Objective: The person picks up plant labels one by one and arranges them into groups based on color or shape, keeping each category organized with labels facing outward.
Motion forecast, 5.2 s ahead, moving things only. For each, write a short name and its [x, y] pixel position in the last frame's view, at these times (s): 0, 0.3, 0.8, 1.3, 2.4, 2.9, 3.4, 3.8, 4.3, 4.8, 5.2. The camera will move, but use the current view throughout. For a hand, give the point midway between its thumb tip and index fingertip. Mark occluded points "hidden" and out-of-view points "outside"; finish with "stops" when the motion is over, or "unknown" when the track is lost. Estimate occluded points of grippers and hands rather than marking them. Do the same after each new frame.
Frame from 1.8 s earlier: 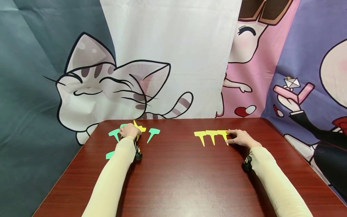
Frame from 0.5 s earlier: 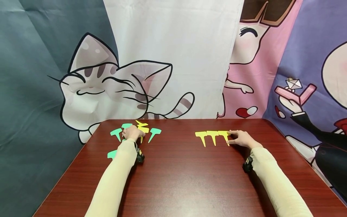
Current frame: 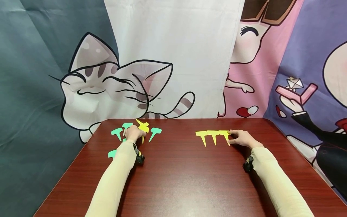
yellow T-shaped plant label: [144, 130] [144, 129] [147, 128] [155, 128] [173, 131] [180, 133] [185, 135] [188, 135] [190, 135] stops
left hand: [140, 135] [141, 133] [143, 132] [151, 134] [169, 135] [175, 135] [180, 136] [183, 136] [186, 136] stops

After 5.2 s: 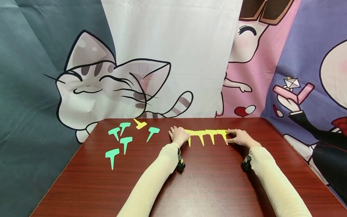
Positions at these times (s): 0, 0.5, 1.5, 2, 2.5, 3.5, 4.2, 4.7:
left hand: [184, 134] [184, 137] [159, 127] [141, 123] [135, 123] [136, 127] [137, 130] [137, 131]

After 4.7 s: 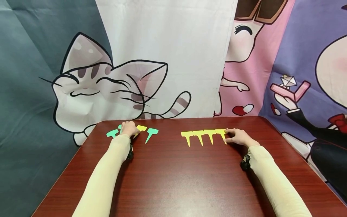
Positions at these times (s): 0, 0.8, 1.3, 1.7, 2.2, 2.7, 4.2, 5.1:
yellow T-shaped plant label: [140, 129] [140, 129] [141, 129] [140, 128] [141, 128] [141, 127] [146, 128] [158, 130]
left hand: [135, 132] [135, 131] [135, 130] [136, 131] [137, 132] [138, 132] [139, 133] [152, 135]

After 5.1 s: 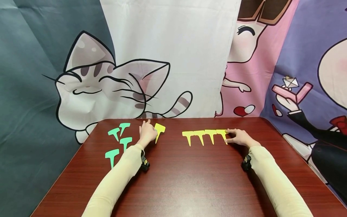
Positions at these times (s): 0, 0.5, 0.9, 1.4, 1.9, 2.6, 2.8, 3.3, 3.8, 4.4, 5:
yellow T-shaped plant label: [159, 130] [165, 132] [170, 133] [174, 134] [176, 134] stops
left hand: [153, 134] [159, 135] [163, 136] [168, 138] [171, 138] [172, 137] [172, 138] [172, 137] [170, 138] [163, 131] [153, 131]

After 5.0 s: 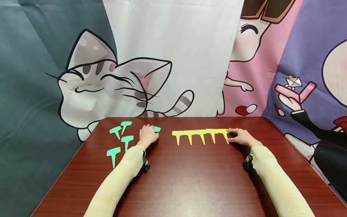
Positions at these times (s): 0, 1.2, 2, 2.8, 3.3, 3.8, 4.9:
green T-shaped plant label: [156, 130] [155, 130] [155, 129] [153, 129] [161, 130] [169, 132] [190, 136]
left hand: [154, 130] [150, 132] [149, 132] [148, 133] [155, 135] [163, 138] [184, 141]

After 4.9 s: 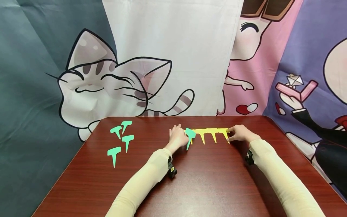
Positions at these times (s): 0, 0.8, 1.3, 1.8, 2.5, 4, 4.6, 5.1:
green T-shaped plant label: [190, 136] [206, 141] [213, 144] [220, 147] [227, 149] [234, 150] stops
left hand: [184, 140] [199, 145] [207, 148] [216, 151] [224, 151] [233, 155] [224, 149] [212, 136]

